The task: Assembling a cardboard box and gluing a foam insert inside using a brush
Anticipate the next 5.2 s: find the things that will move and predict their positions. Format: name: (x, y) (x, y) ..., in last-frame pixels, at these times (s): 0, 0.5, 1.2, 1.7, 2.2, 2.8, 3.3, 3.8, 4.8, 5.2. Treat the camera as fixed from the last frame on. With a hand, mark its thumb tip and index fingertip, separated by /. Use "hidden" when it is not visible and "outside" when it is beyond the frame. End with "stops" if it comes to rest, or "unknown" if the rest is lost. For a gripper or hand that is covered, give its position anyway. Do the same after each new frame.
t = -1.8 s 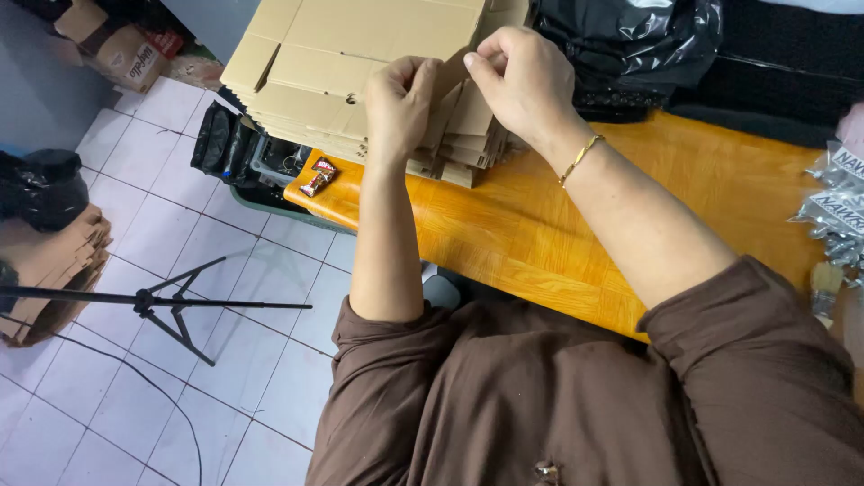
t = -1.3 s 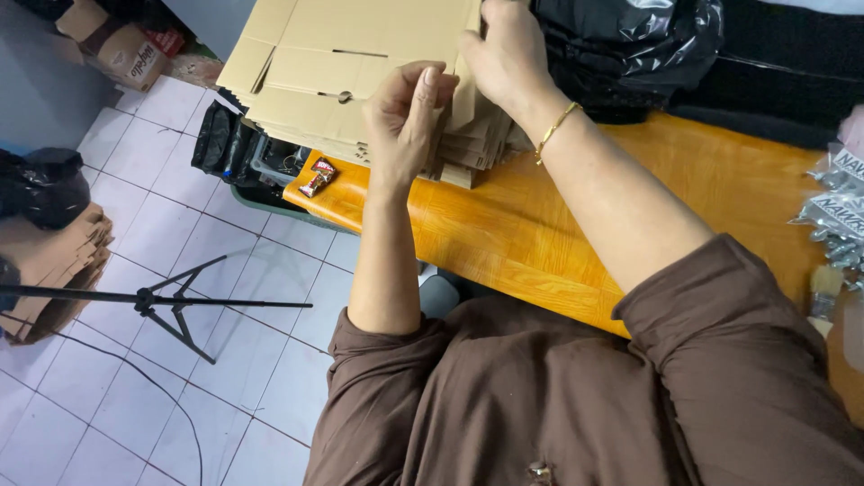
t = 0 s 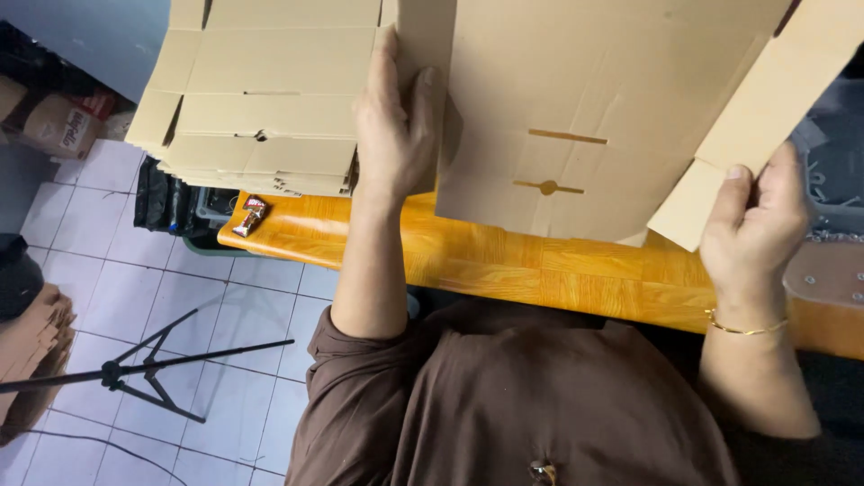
flat die-cut cardboard box blank: (587, 74) (610, 108) (602, 116) (603, 115) (603, 113) (602, 113) (598, 112) (602, 106) (594, 107) (594, 109)
brush with cream and orange handle: (733, 258) (741, 264) (830, 233) (715, 142) (608, 114) (677, 104) (668, 116) (602, 130) (571, 185) (604, 156)
left hand: (427, 74)/(392, 26) (488, 145)/(488, 94) (588, 184)/(579, 146) (578, 180)/(568, 131) (546, 118)/(550, 113) (536, 110)/(558, 122) (552, 119)/(554, 131) (519, 100)/(509, 95) (535, 115)/(527, 120) (538, 116)/(529, 120)
right hand: (744, 174)/(748, 159) (727, 273)/(741, 273) (834, 279)/(838, 261) (711, 142)/(706, 142) (628, 117)/(623, 110) (680, 107)/(678, 98) (675, 115)/(668, 114) (594, 143)/(595, 137) (565, 196)/(568, 189) (593, 158)/(599, 159)

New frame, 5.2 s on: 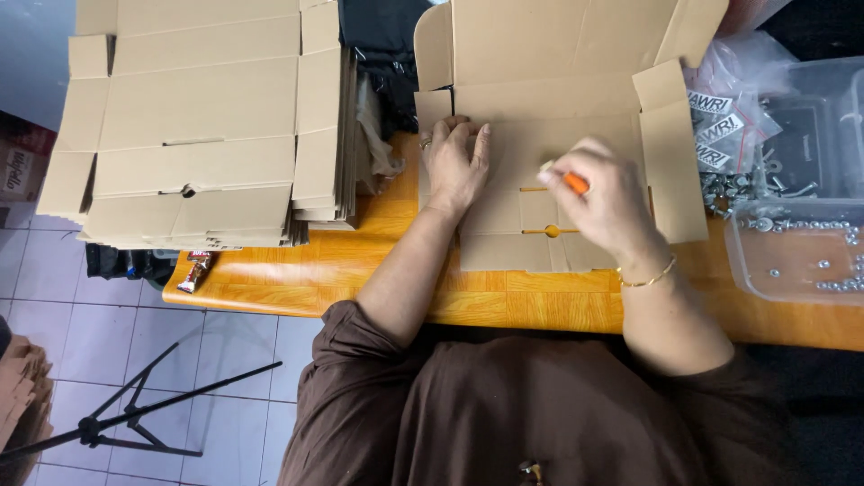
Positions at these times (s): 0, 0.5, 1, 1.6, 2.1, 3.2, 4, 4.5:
brush with cream and orange handle: (555, 174) (543, 160) (548, 165) (502, 228) (509, 278) (606, 148) (470, 174) (510, 167)
left hand: (489, 127)/(481, 130) (486, 128)/(481, 133) (490, 129)/(489, 133) (493, 137)/(493, 136) (501, 151)/(487, 133) (474, 124)/(468, 118) (451, 113)/(451, 101) (458, 120)/(437, 102)
right hand: (544, 175)/(551, 175) (532, 170)/(532, 167) (531, 202)/(525, 185) (491, 227)/(498, 232) (506, 285)/(504, 283) (591, 148)/(599, 144) (461, 184)/(457, 173) (504, 179)/(499, 170)

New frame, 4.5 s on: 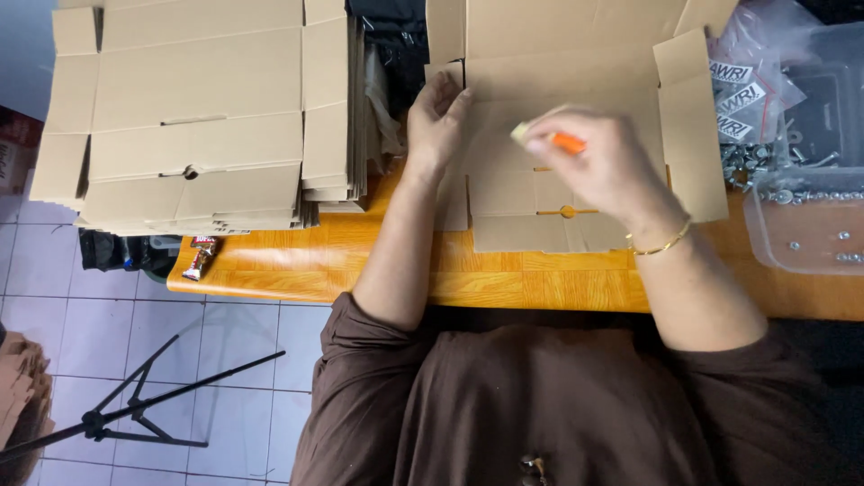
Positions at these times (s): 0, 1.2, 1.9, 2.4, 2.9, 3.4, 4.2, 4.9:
brush with cream and orange handle: (532, 135) (532, 196) (556, 141) (507, 184) (518, 228) (598, 177) (545, 266) (570, 229)
left hand: (468, 90)/(445, 72) (502, 151)/(473, 105) (496, 147)/(474, 108) (481, 109)/(474, 102) (485, 108)/(477, 99) (491, 123)/(479, 105) (498, 138)/(479, 112) (498, 147)/(476, 114)
right hand: (526, 147)/(520, 138) (518, 217)/(510, 204) (560, 151)/(555, 137) (507, 187)/(496, 184) (528, 238)/(512, 219) (603, 199)/(597, 172) (565, 286)/(548, 277) (558, 253)/(555, 242)

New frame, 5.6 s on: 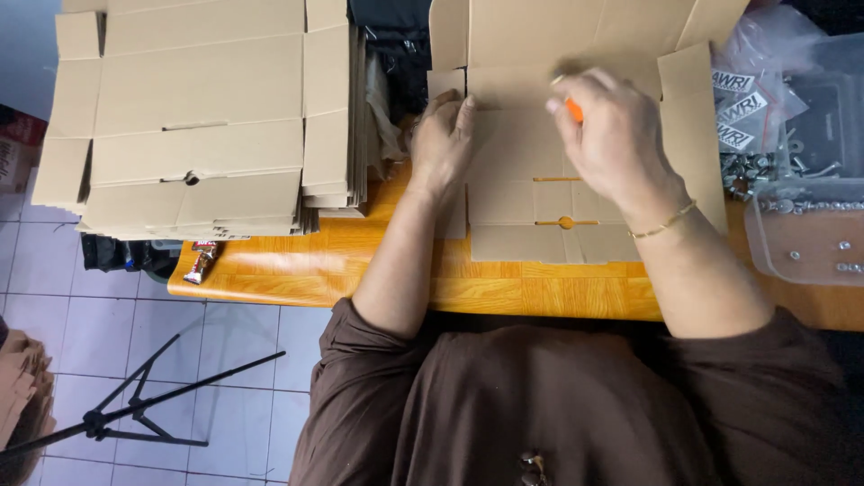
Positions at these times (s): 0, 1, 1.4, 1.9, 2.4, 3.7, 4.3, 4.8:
brush with cream and orange handle: (563, 89) (636, 104) (564, 192) (589, 231) (692, 221) (537, 134) (646, 147) (637, 181)
left hand: (471, 98)/(474, 111) (476, 111)/(462, 105) (484, 122)/(464, 111) (485, 130)/(465, 115) (490, 145)/(468, 126) (496, 152)/(472, 108) (478, 133)/(472, 108) (484, 143)/(471, 113)
right hand: (554, 100)/(555, 85) (628, 123)/(626, 107) (572, 204)/(565, 189) (599, 247)/(592, 230) (694, 243)/(691, 233) (558, 141)/(543, 124) (650, 152)/(655, 140) (658, 192)/(659, 185)

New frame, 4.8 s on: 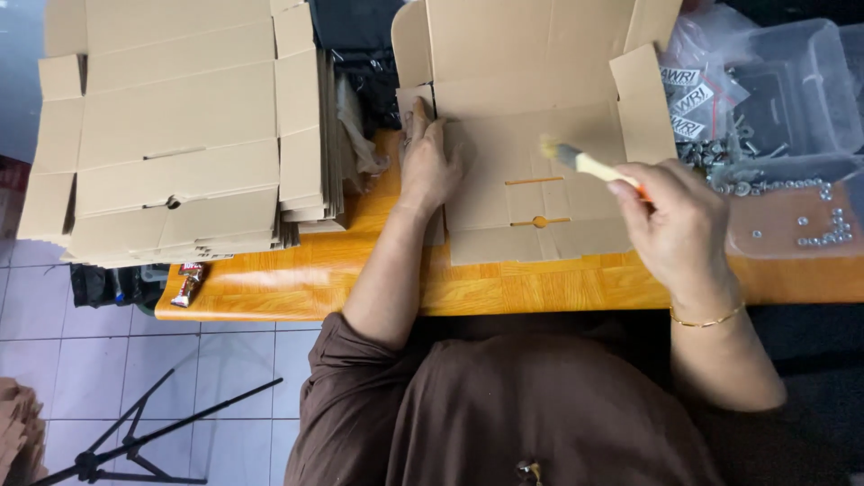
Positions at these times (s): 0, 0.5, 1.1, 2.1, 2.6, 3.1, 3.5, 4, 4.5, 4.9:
brush with cream and orange handle: (599, 169) (620, 178) (617, 205) (534, 279) (556, 261) (589, 249) (721, 254) (692, 238) (690, 242) (689, 246)
left hand: (460, 149)/(446, 123) (465, 157)/(450, 136) (472, 159)/(451, 136) (470, 165)/(447, 137) (472, 168)/(449, 133) (467, 166)/(446, 139) (457, 171)/(420, 145) (460, 180)/(415, 141) (460, 245)/(421, 186) (434, 270)/(423, 231)
right hand: (619, 178)/(620, 171) (633, 191)/(637, 190) (606, 217)/(613, 208) (554, 295)/(539, 281) (564, 284)/(558, 266) (607, 284)/(596, 261) (723, 275)/(713, 261) (697, 268)/(684, 244) (641, 249)/(654, 227) (574, 255)/(573, 212)

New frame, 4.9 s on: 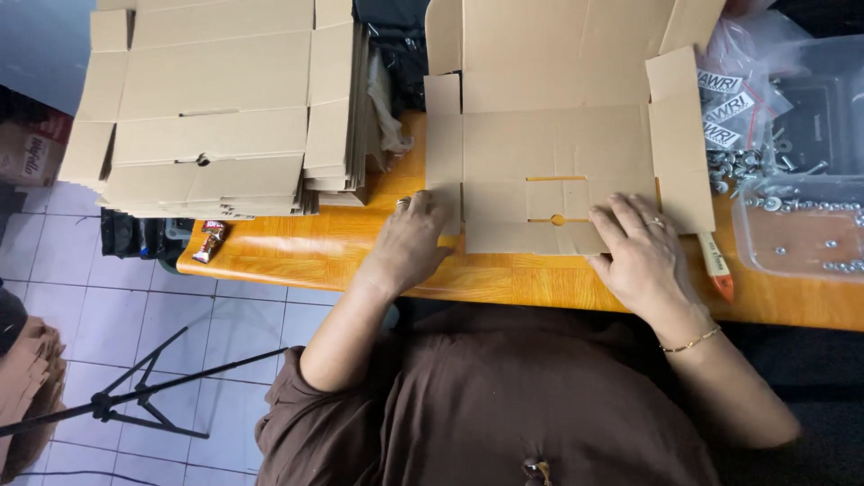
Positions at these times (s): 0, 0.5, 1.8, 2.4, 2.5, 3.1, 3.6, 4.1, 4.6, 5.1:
flat die-cut cardboard box blank: (556, 105) (555, 106) (553, 122) (562, 128) (564, 128) (561, 126) (563, 130) (567, 131) stops
left hand: (448, 253)/(442, 214) (434, 220)/(409, 180) (476, 205)/(472, 204) (483, 198)/(473, 193) (485, 196)/(476, 192) (484, 201)/(475, 193) (496, 232)/(472, 188) (485, 200)/(482, 173) (487, 194)/(466, 196) (478, 213)/(476, 190)
right hand: (591, 254)/(595, 211) (613, 213)/(649, 230) (599, 253)/(589, 246) (682, 233)/(698, 224) (689, 256)/(704, 252) (695, 267)/(672, 233) (717, 227)/(712, 211) (620, 204)/(633, 201) (586, 257)/(619, 219) (611, 256)/(620, 239)

